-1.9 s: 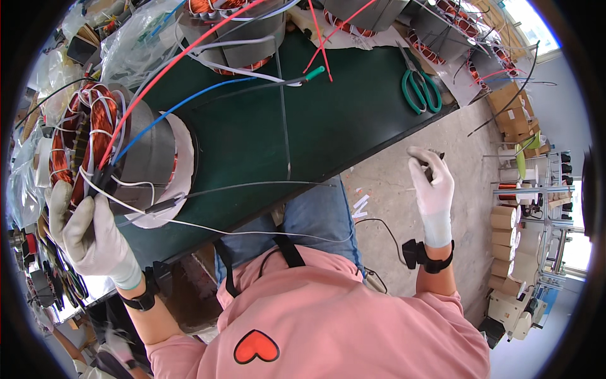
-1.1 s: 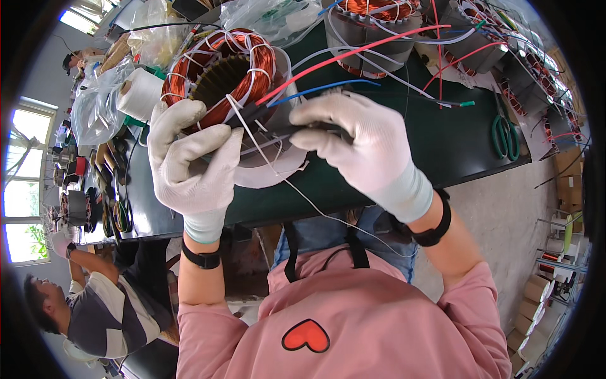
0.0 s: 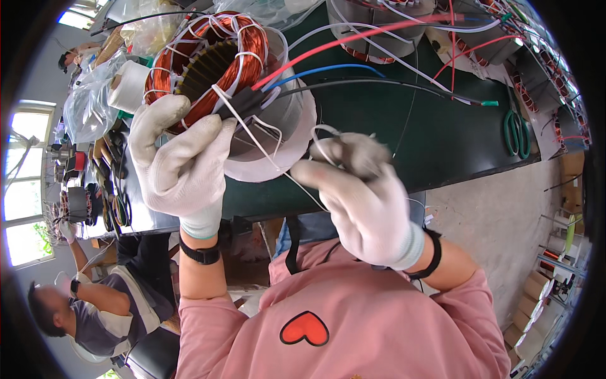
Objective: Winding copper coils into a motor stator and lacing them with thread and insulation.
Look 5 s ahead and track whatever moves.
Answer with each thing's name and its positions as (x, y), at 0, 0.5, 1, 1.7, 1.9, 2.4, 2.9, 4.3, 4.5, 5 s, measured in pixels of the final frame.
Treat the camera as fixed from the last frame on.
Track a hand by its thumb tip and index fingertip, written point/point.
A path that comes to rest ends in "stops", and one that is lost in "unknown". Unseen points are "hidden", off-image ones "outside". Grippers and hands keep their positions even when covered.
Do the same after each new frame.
motor stator with copper coils and lead wires: (218, 83) (216, 86) (219, 88) (220, 89) (218, 89) (218, 87) (218, 82) (219, 98) (218, 108) (214, 96)
white lacing thread: (284, 172) (335, 180) (298, 179) (290, 175) (293, 178) (289, 171) (292, 162) (279, 177) stops
metal lacing needle: hidden hidden (322, 98) (313, 91) (311, 89) (306, 85) hidden hidden hidden (299, 87)
left hand: (231, 125)/(212, 123) (232, 123)/(213, 119) (223, 128)/(199, 128) (196, 142)/(189, 124) (207, 138)/(191, 125) (230, 139)/(205, 136) (227, 134)/(208, 122) (187, 129)/(186, 117) (181, 120)/(182, 108) (204, 135)/(193, 127)
right hand: (321, 172)/(307, 145) (425, 289)/(419, 284) (287, 103)/(278, 81) (274, 111)/(261, 88) (272, 104)/(266, 92) (263, 99)/(262, 85) (257, 99)/(262, 83) (243, 91)/(253, 75) (243, 89)/(252, 73) (254, 91)/(259, 77)

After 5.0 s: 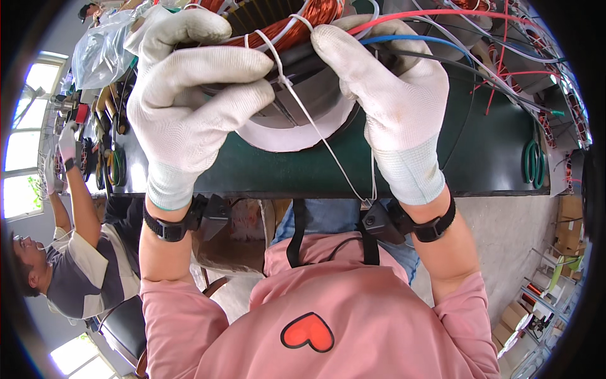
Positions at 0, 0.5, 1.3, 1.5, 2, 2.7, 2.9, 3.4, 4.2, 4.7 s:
motor stator with copper coils and lead wires: (270, 38) (276, 41) (278, 39) (276, 41) (261, 29) (272, 32) (273, 30) (272, 32) (272, 47) (269, 62)
white lacing thread: (327, 147) (333, 149) (336, 153) (333, 148) (307, 113) (307, 109) (302, 103) (297, 106) (307, 168) (304, 172)
metal lacing needle: (376, 55) (377, 61) (379, 70) hidden hidden hidden hidden hidden hidden hidden
left hand: (239, 84)/(233, 68) (270, 87)/(246, 64) (267, 90)/(247, 62) (264, 92)/(249, 68) (272, 85)/(258, 65) (270, 90)/(254, 71) (273, 75)/(228, 39) (261, 82)/(231, 49) (257, 80)/(221, 34) (238, 75)/(218, 28)
right hand: (325, 44)/(328, 33) (327, 71)/(334, 55) (341, 55)/(337, 60) (339, 104)/(335, 90) (365, 172)/(320, 179) (320, 166)/(311, 178) (335, 155)/(309, 176) (323, 158)/(299, 177) (324, 59)/(331, 57) (315, 46)/(322, 61)

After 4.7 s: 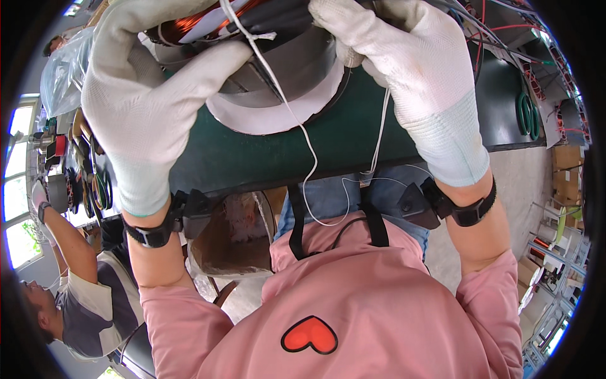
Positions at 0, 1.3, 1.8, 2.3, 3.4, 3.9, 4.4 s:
motor stator with copper coils and lead wires: (251, 27) (254, 22) (256, 33) (233, 14) (243, 16) (260, 1) (248, 8)
white lacing thread: (311, 147) (306, 167) (320, 74) (318, 151) (381, 100) (427, 95) (364, 105)
left hand: (215, 50)/outside (217, 42)/outside (138, 5)/outside outside outside outside (233, 0)/outside
right hand: outside/(311, 21) (348, 23)/(340, 16) (330, 129)/(306, 126) (271, 62)/(275, 81) unknown

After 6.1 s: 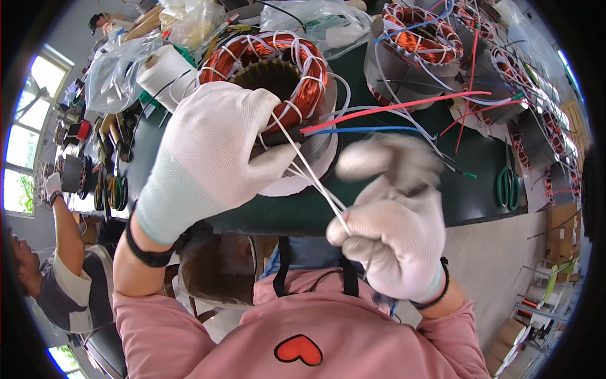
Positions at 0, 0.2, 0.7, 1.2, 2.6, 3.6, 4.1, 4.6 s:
motor stator with copper coils and lead wires: (271, 95) (268, 95) (275, 99) (273, 101) (287, 106) (285, 120) (278, 115) (280, 99)
white lacing thread: (317, 182) (275, 150) (284, 164) (324, 190) (331, 217) (299, 179) (301, 176) (321, 164)
metal lacing needle: hidden hidden hidden hidden hidden hidden (298, 169) (343, 166)
left hand: (278, 147)/(269, 102) (271, 149)/(264, 108) (261, 169)/(263, 124) (263, 148)/(258, 107) (278, 145)/(268, 112) (248, 131)/(250, 101) (229, 137)/(234, 94) (253, 161)/(244, 111)
right hand: (328, 234)/(321, 232) (338, 203)/(301, 219) (281, 221)/(285, 222) (391, 239)/(377, 257) (351, 76)/(354, 70) (301, 219)/(294, 219) (307, 213)/(295, 219) (342, 193)/(320, 201)

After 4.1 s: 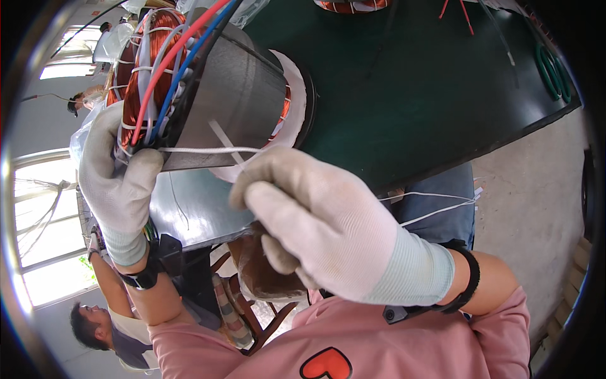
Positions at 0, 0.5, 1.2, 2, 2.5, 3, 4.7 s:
motor stator with copper coils and lead wires: (194, 95) (190, 85) (189, 80) (172, 89) (192, 81) (183, 83) (185, 87)
white lacing thread: (237, 150) (244, 121) (186, 131) (394, 123) (312, 183) (409, 157) (301, 191)
metal lacing needle: (227, 144) (279, 106) (181, 146) hidden hidden hidden hidden
left hand: (148, 152)/(136, 108) (181, 161)/(148, 118) (175, 150)/(147, 102) (161, 143)/(164, 126) (171, 132)/(178, 115) (172, 137)/(169, 117) (339, 213)/(341, 196)
right hand: (263, 196)/(259, 208) (287, 148)/(271, 172) (176, 163)/(183, 190) (563, 245)/(568, 225) (464, 180)/(447, 157) (537, 265)/(535, 266) unknown

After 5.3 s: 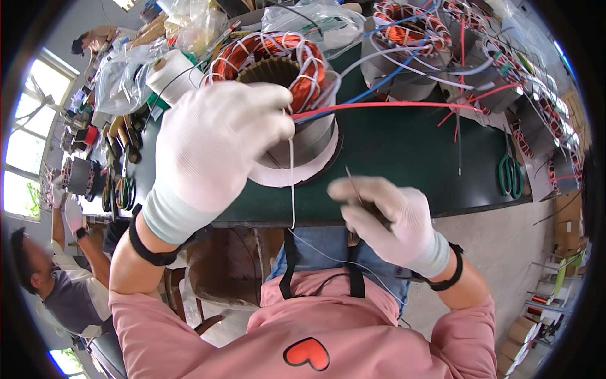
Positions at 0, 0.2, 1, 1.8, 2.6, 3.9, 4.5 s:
white lacing thread: (293, 199) (299, 135) (297, 164) (295, 160) (291, 157) (343, 193) (315, 157)
metal lacing needle: (353, 184) (343, 196) (300, 244) (372, 176) hidden hidden hidden
left hand: (261, 136)/(278, 127) (282, 124)/(274, 93) (265, 144)/(260, 98) (265, 141)/(268, 106) (260, 145)/(259, 104) (273, 131)/(261, 105) (277, 127)/(265, 99)
right hand: (352, 208)/(340, 188) (294, 152)/(282, 156) (287, 221)/(283, 206) (353, 200)/(314, 215) (281, 202)/(278, 201) (418, 257)/(407, 242) (312, 133)/(317, 133)

